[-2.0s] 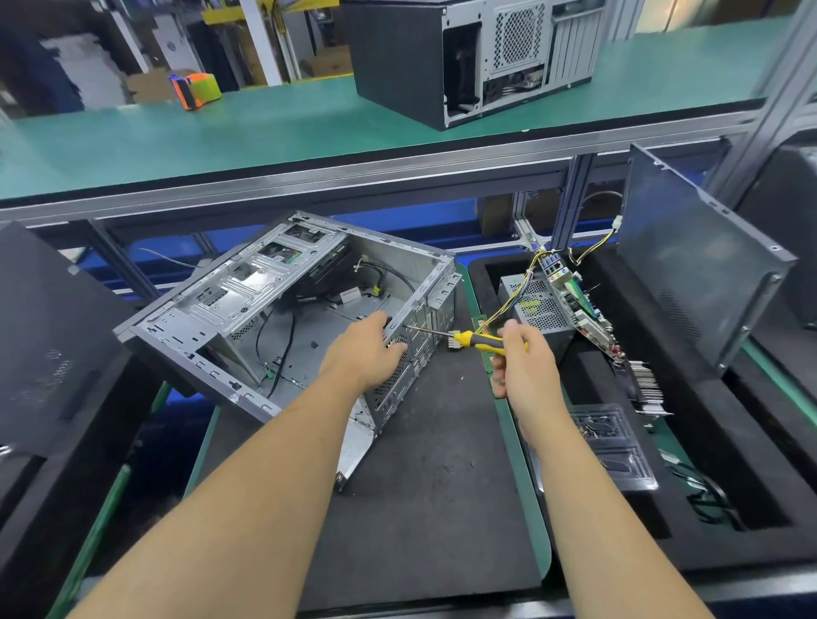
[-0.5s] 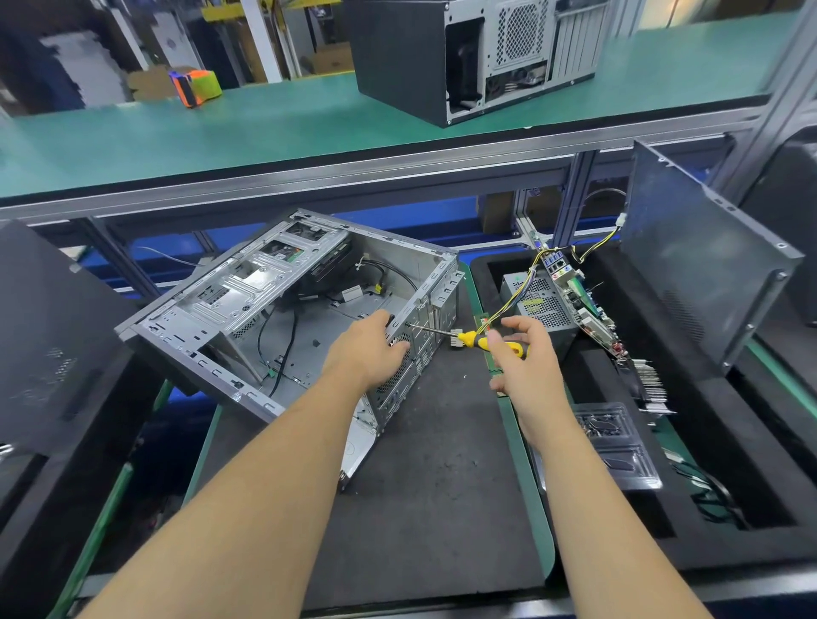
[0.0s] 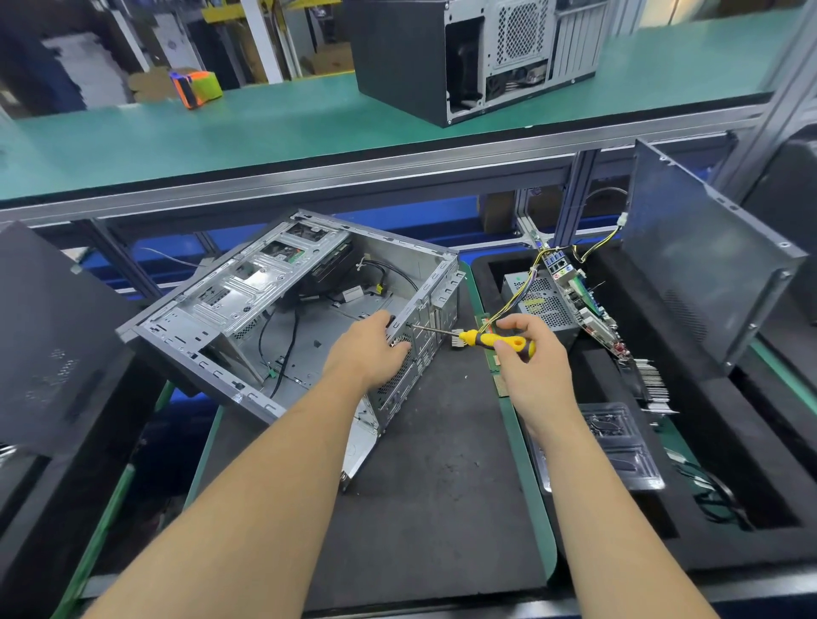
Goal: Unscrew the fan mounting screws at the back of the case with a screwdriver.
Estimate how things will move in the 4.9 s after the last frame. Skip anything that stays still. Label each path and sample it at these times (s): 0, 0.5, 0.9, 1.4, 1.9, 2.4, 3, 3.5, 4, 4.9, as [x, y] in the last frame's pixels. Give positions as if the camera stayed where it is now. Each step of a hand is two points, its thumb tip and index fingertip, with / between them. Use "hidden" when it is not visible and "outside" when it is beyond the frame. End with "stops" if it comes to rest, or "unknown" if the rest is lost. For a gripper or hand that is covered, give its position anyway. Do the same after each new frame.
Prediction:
yellow and black screwdriver: [475, 338] [473, 345] [475, 339] [474, 336] [473, 340] [472, 343] [493, 349] [540, 356] [572, 370] [470, 383]
left hand: [404, 338]/[393, 333] [404, 337]/[396, 331] [404, 338]/[394, 335] [405, 338]/[392, 337] [406, 330]/[400, 323] [402, 325]/[410, 317] [392, 332]/[400, 328] [531, 419]/[508, 409] [519, 387]/[536, 356] [400, 347]/[396, 322]
right hand: [500, 344]/[497, 327] [505, 338]/[491, 347] [495, 329]/[500, 317] [498, 338]/[498, 323] [498, 339]/[492, 341] [500, 338]/[493, 347] [521, 344]/[514, 352] [571, 359]/[562, 361] [603, 373]/[593, 371] [488, 381]/[487, 388]

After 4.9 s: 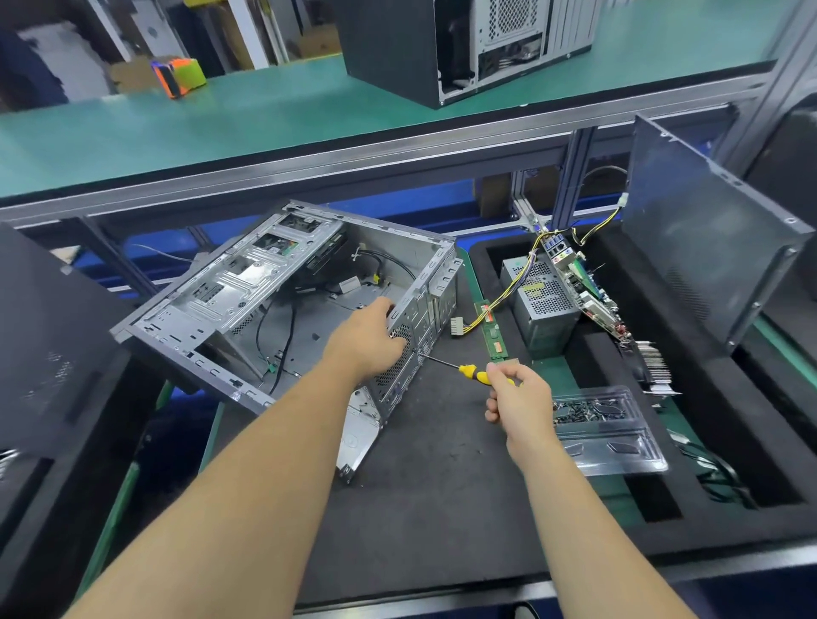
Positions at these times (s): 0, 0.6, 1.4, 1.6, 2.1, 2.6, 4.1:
right hand: [489, 369]/[488, 376] [487, 371]/[486, 377] [478, 366]/[475, 371] [478, 368]/[475, 374] [495, 373]/[490, 385] [489, 382]/[483, 387] [483, 390]/[489, 370]

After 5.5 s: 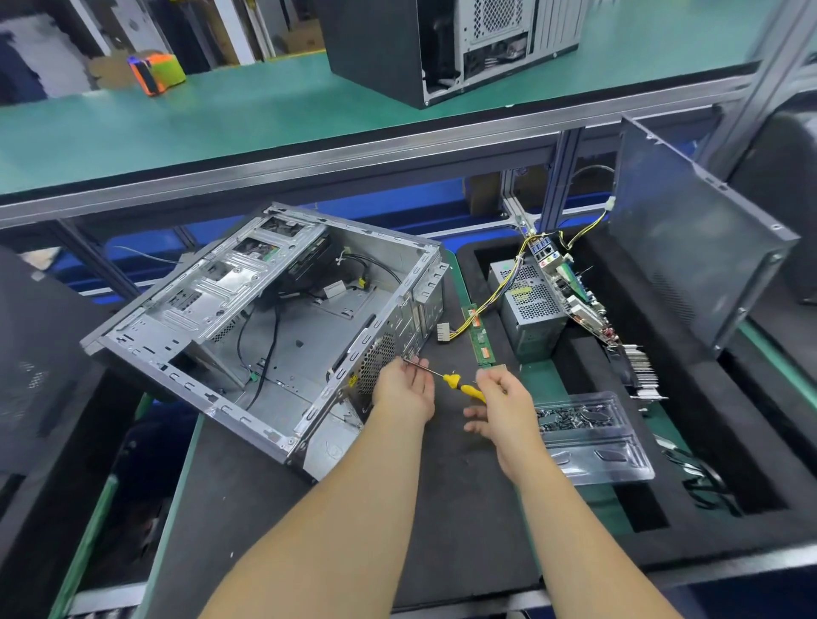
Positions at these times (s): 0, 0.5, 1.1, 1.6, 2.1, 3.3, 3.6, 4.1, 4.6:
yellow and black screwdriver: [454, 382] [456, 378] [561, 355] [550, 363] [471, 342] [440, 365] stops
left hand: [404, 358]/[420, 351] [408, 352]/[418, 344] [521, 401]/[522, 405] [503, 350]/[500, 311] [372, 367]/[374, 320] [365, 359]/[364, 354] stops
right hand: [479, 377]/[473, 385] [472, 377]/[473, 377] [593, 368]/[585, 368] [581, 371]/[571, 373] [499, 352]/[490, 355] [459, 358]/[468, 372] [459, 359]/[466, 373] [460, 366]/[468, 378] [453, 373]/[463, 378]

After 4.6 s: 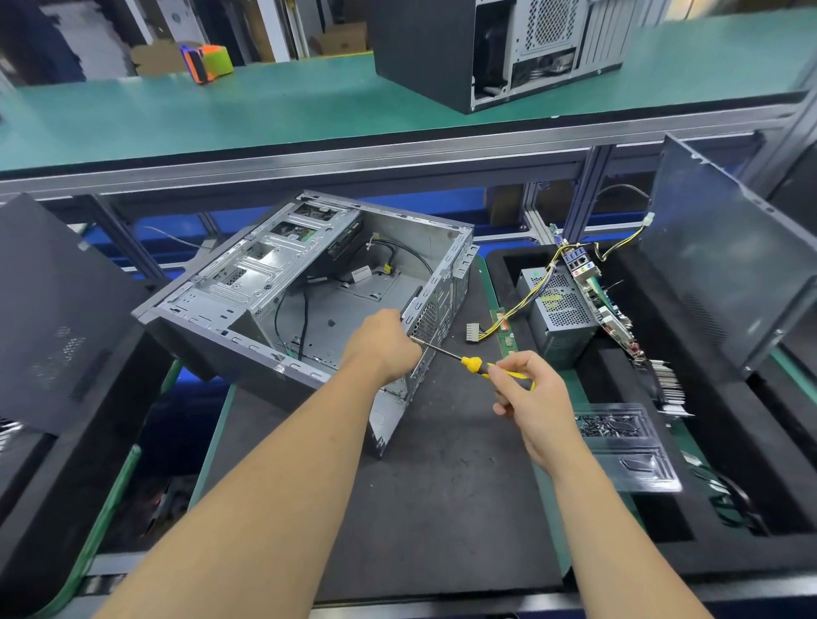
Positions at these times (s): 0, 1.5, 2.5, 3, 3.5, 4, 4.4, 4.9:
right hand: [488, 369]/[498, 375] [497, 352]/[495, 356] [507, 329]/[500, 336] [493, 356]/[498, 340] [501, 348]/[499, 353] [511, 338]/[498, 368] [499, 350]/[502, 336] [504, 344]/[498, 348]

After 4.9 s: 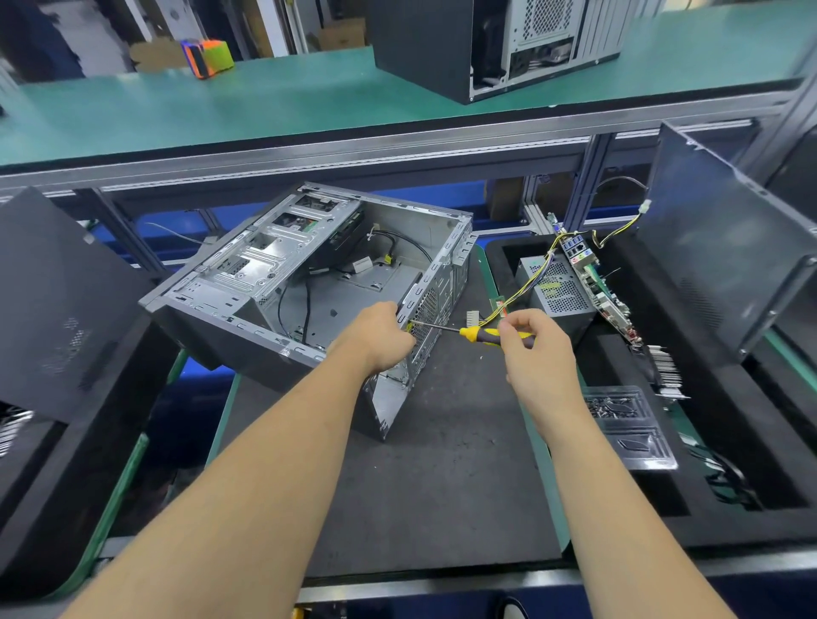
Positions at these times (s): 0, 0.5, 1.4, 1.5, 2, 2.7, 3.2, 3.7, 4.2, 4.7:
right hand: [503, 326]/[497, 329] [506, 327]/[496, 336] [498, 327]/[503, 312] [509, 309]/[504, 320] [498, 337]/[501, 313] [489, 330]/[496, 317] [493, 341]/[496, 322] [498, 336]/[499, 322] [501, 336]/[501, 328] [505, 327]/[501, 326]

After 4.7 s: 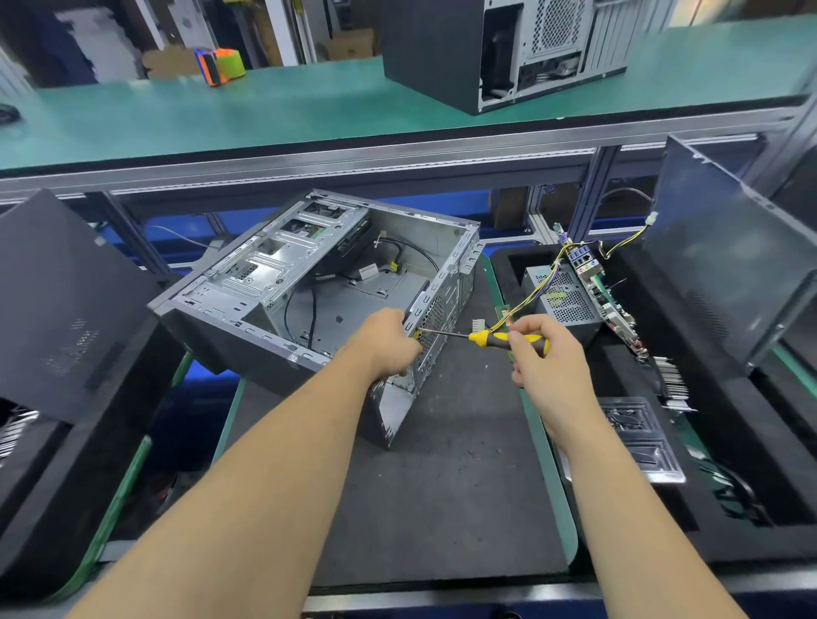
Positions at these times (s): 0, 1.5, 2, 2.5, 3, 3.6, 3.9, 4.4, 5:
right hand: [513, 336]/[509, 335] [522, 337]/[504, 357] [513, 356]/[514, 345] [528, 342]/[511, 358] [514, 335]/[513, 333] [512, 350]/[517, 334] [523, 346]/[505, 360] [506, 341]/[515, 328] [507, 350]/[514, 330]

